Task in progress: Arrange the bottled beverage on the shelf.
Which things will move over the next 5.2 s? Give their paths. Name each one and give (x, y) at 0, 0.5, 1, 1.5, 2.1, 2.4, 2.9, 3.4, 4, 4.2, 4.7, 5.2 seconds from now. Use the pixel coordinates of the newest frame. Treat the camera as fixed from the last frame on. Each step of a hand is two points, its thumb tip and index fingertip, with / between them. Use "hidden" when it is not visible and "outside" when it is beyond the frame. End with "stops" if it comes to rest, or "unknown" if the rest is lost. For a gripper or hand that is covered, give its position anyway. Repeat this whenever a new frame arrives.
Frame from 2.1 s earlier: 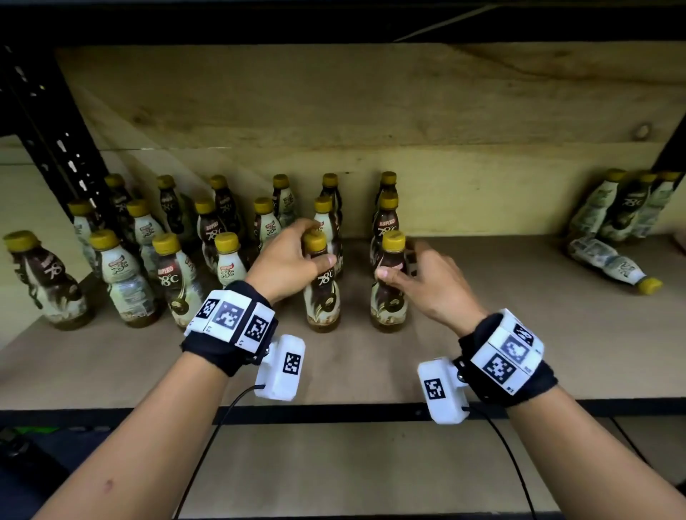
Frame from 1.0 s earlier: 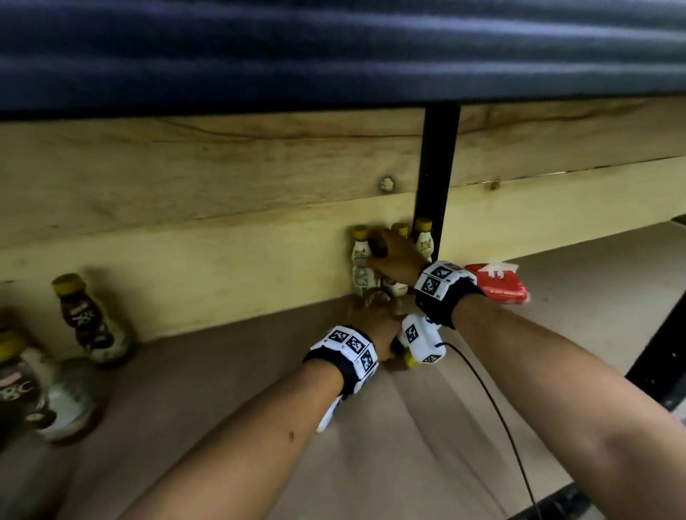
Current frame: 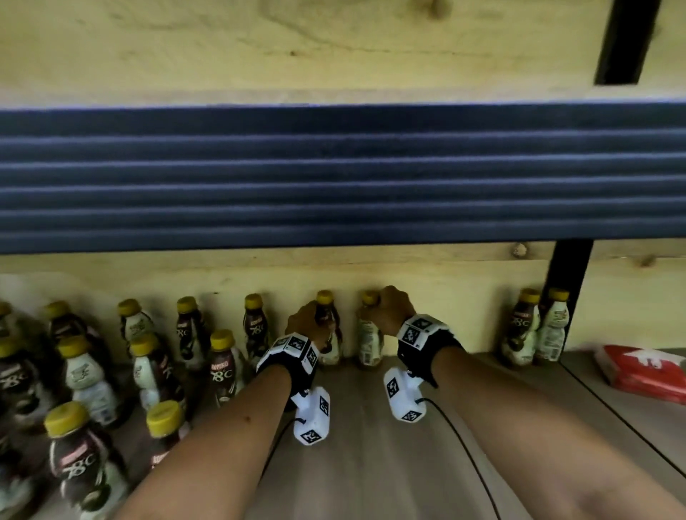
yellow-capped coffee bottle: (370, 330) (387, 332) (389, 321) (389, 321) (389, 321) (389, 321) (389, 321) (389, 321) (389, 321) (389, 321) (389, 321) hidden
yellow-capped coffee bottle: (522, 327) (522, 327) (522, 327) (524, 327) (479, 357) (425, 385) (329, 386) (324, 380) (322, 378) (321, 378) (321, 392) (321, 392)
yellow-capped coffee bottle: (553, 326) (553, 326) (553, 326) (546, 325) (517, 356) (467, 391) (383, 385) (395, 375) (395, 378) (395, 377) (398, 388) (398, 388)
left hand: (331, 318)/(323, 310) (327, 316)/(319, 313) (376, 281)/(365, 248) (544, 331)/(531, 320) (496, 340)/(488, 338) (440, 367)/(429, 348) (338, 361)/(319, 346) (330, 359)/(324, 347) (328, 357)/(319, 346) (328, 364)/(311, 349) outside outside
right hand: (357, 312)/(368, 311) (375, 309)/(387, 294) (397, 266)/(418, 263) (542, 325)/(551, 309) (514, 362)/(513, 346) (458, 387)/(462, 377) (370, 380)/(379, 367) (376, 372)/(396, 362) (376, 375)/(396, 368) (377, 386)/(402, 372) outside outside

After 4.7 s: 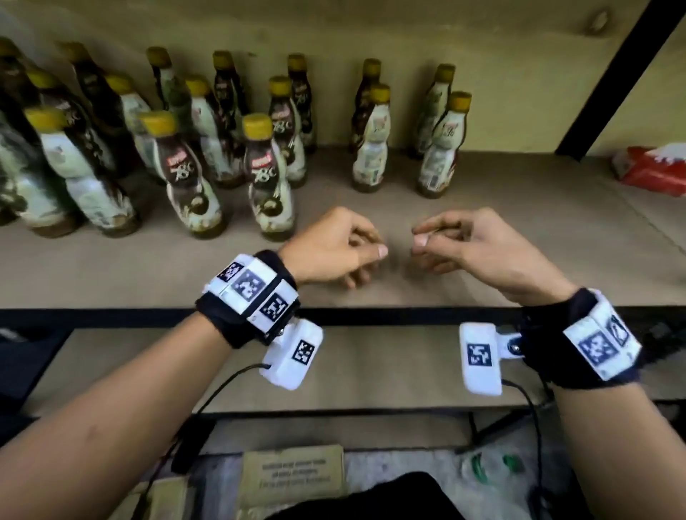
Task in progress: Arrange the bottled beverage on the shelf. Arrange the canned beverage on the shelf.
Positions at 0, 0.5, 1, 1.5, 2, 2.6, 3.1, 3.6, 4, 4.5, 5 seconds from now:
yellow drink can: hidden hidden (119, 279) (119, 279) (119, 279) (119, 279) (119, 279) (119, 279) (119, 279) (137, 286) (138, 294)
yellow drink can: hidden hidden (142, 269) (142, 269) (142, 269) (142, 269) (140, 282) (85, 314) stops
yellow drink can: hidden hidden (162, 267) (162, 267) (162, 267) (162, 267) (158, 281) (110, 310) stops
left hand: (384, 252)/(383, 251) (244, 391)/(248, 385) (235, 331)/(235, 319) (199, 355)/(196, 340) (125, 396)/(118, 384) (134, 268)/(128, 248) (140, 279)/(126, 255) (85, 305)/(70, 287) stops
right hand: (415, 242)/(414, 238) (307, 381)/(306, 379) (269, 331)/(277, 329) (251, 354)/(261, 336) (189, 385)/(197, 371) (143, 264)/(153, 250) (151, 280)/(141, 264) (94, 316)/(89, 282) (84, 252)/(102, 233) (130, 263)/(137, 251) (94, 260)/(94, 239)

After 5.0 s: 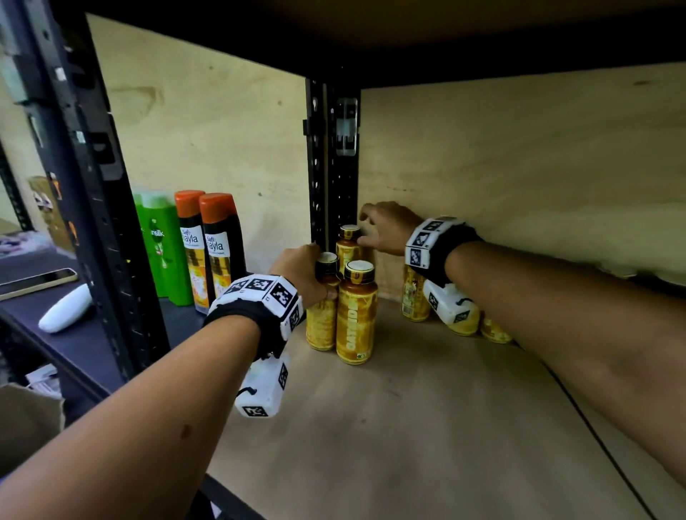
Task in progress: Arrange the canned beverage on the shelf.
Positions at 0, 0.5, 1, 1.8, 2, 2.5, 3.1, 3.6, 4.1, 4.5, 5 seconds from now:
yellow drink can: (347, 247) (355, 246) (361, 256) stops
yellow drink can: (415, 294) (415, 294) (421, 287) (427, 265) stops
yellow drink can: (322, 307) (322, 307) (321, 307) (324, 305) (326, 300) (325, 296) (322, 296) (321, 284) stops
yellow drink can: (357, 314) (357, 314) (357, 314) (372, 312) (387, 311) (386, 312) (388, 312) (402, 292) stops
yellow drink can: (463, 322) (463, 322) (463, 322) (463, 322) (463, 322) (463, 322) (463, 322) (463, 322) (492, 282) (450, 370) (266, 347)
yellow drink can: (512, 297) (512, 297) (512, 297) (512, 297) (512, 297) (512, 297) (512, 297) (512, 297) (540, 337) (554, 397) (311, 355)
left hand: (333, 291)/(320, 258) (332, 291)/(321, 261) (331, 289)/(320, 261) (331, 284)/(317, 252) (337, 283)/(320, 250) (338, 267)/(322, 257) (332, 270)/(315, 257) (469, 233)/(449, 210) (493, 267)/(470, 254) (452, 334)/(433, 292) (279, 309)/(257, 288)
right hand: (356, 241)/(364, 219) (356, 257)/(359, 231) (428, 259)/(424, 253) (353, 301)/(368, 279) (370, 300)/(387, 277) (373, 297)/(392, 274) (373, 300)/(396, 273) (512, 272)/(515, 262) (541, 348)/(557, 299) (521, 374)/(537, 340) (282, 340)/(312, 321)

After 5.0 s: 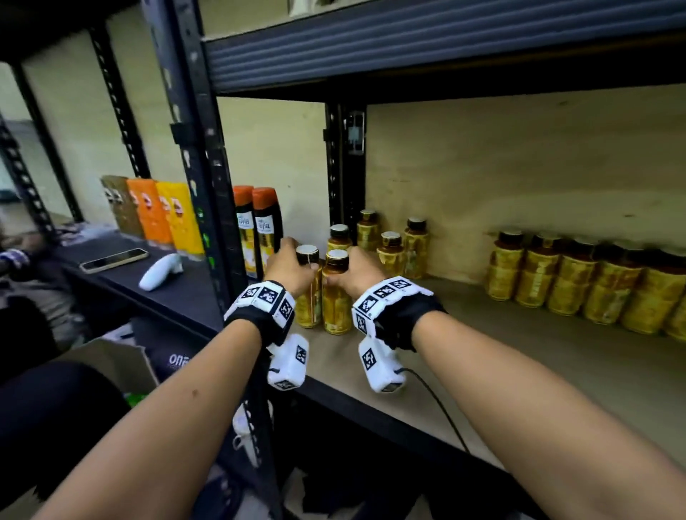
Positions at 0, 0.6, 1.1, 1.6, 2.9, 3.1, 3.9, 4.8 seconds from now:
yellow drink can: (337, 293) (357, 304) (355, 304) (358, 287) stops
yellow drink can: (505, 259) (505, 259) (505, 259) (505, 259) (460, 256) (462, 257) (467, 248) (467, 248)
yellow drink can: (505, 266) (505, 266) (505, 266) (505, 266) (514, 258) (515, 260) (522, 252) (522, 252)
yellow drink can: (573, 278) (573, 278) (573, 278) (573, 278) (573, 278) (573, 278) (579, 276) (449, 281)
yellow drink can: (613, 284) (613, 284) (613, 284) (613, 284) (613, 284) (613, 284) (609, 291) (503, 294)
left hand: (315, 264)/(299, 252) (312, 261)/(299, 256) (319, 258)/(300, 244) (477, 234)/(470, 224) (472, 242)/(455, 228) (474, 242)/(456, 229) (588, 264)/(566, 254) (455, 264)/(445, 255)
right hand: (317, 284)/(335, 273) (348, 286)/(367, 268) (337, 293)/(360, 279) (543, 231)/(564, 220) (504, 255)/(523, 236) (503, 258)/(536, 225) (610, 290)/(618, 252) (494, 273)/(516, 261)

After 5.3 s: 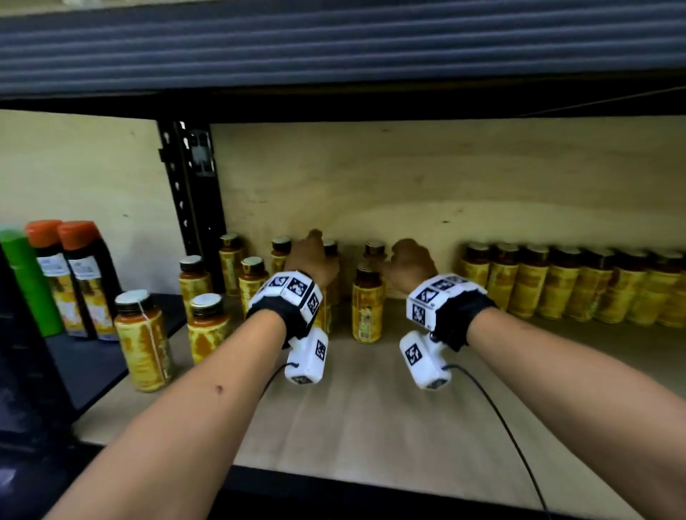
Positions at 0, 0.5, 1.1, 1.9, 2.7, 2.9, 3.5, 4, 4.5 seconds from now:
yellow drink can: (474, 266) (474, 266) (427, 331) (288, 352) (351, 341) stops
yellow drink can: (502, 276) (502, 276) (464, 337) (360, 353) (356, 366) stops
yellow drink can: (528, 281) (528, 281) (528, 281) (528, 281) (528, 281) (528, 281) (526, 282) (460, 276) (439, 274)
yellow drink can: (558, 283) (558, 283) (558, 283) (558, 283) (558, 283) (558, 283) (553, 289) (517, 280) (493, 279)
left hand: (332, 256)/(319, 235) (465, 266)/(451, 254) (445, 323)/(430, 296) (302, 334)/(284, 305) (440, 263)/(427, 239) (524, 276)/(508, 261) (540, 259)/(520, 253) (461, 253)/(444, 244) (444, 255)/(427, 245)
right hand: (365, 259)/(388, 264) (492, 258)/(512, 261) (448, 326)/(463, 313) (330, 337)/(356, 319) (484, 302)/(500, 286) (566, 293)/(576, 284) (544, 273)/(553, 255) (505, 285)/(517, 260) (486, 274)/(506, 256)

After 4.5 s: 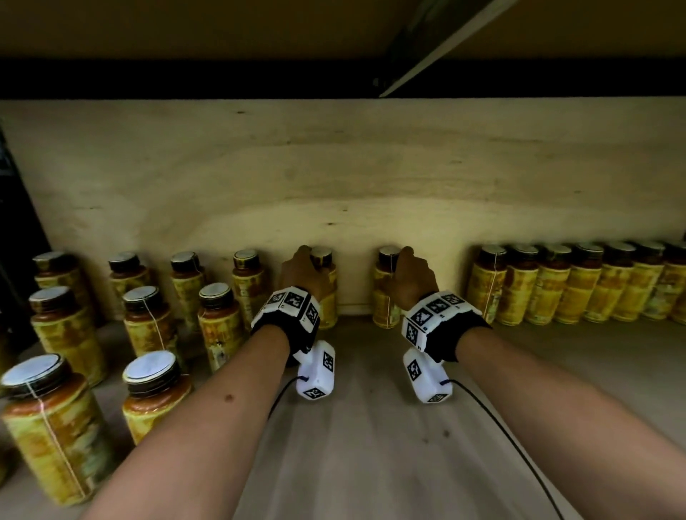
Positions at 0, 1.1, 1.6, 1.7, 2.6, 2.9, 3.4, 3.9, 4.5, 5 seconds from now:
yellow drink can: (387, 287) (396, 270) stops
yellow drink can: (487, 283) (490, 285) (463, 326) (436, 345) (329, 339) stops
yellow drink can: (518, 284) (515, 289) (500, 336) (476, 353) (402, 321) stops
yellow drink can: (548, 284) (548, 284) (548, 284) (548, 284) (548, 284) (548, 284) (549, 291) (508, 381) (286, 441) (314, 444)
yellow drink can: (578, 283) (578, 283) (578, 283) (578, 283) (578, 283) (578, 283) (582, 289) (590, 394) (427, 468) (435, 448)
left hand: (330, 264)/(313, 252) (496, 259)/(477, 247) (479, 306)/(470, 299) (456, 320)/(443, 307) (348, 304)/(325, 270) (510, 267)/(490, 238) (569, 286)/(553, 269) (528, 375)/(508, 342) (312, 424)/(287, 378) (352, 419)/(289, 370)
right hand: (379, 283)/(402, 260) (509, 276)/(521, 237) (488, 332)/(496, 286) (462, 347)/(473, 306) (399, 318)/(436, 281) (554, 256)/(582, 243) (566, 282)/(577, 266) (583, 387)/(591, 369) (399, 440)/(415, 383) (402, 419)/(423, 398)

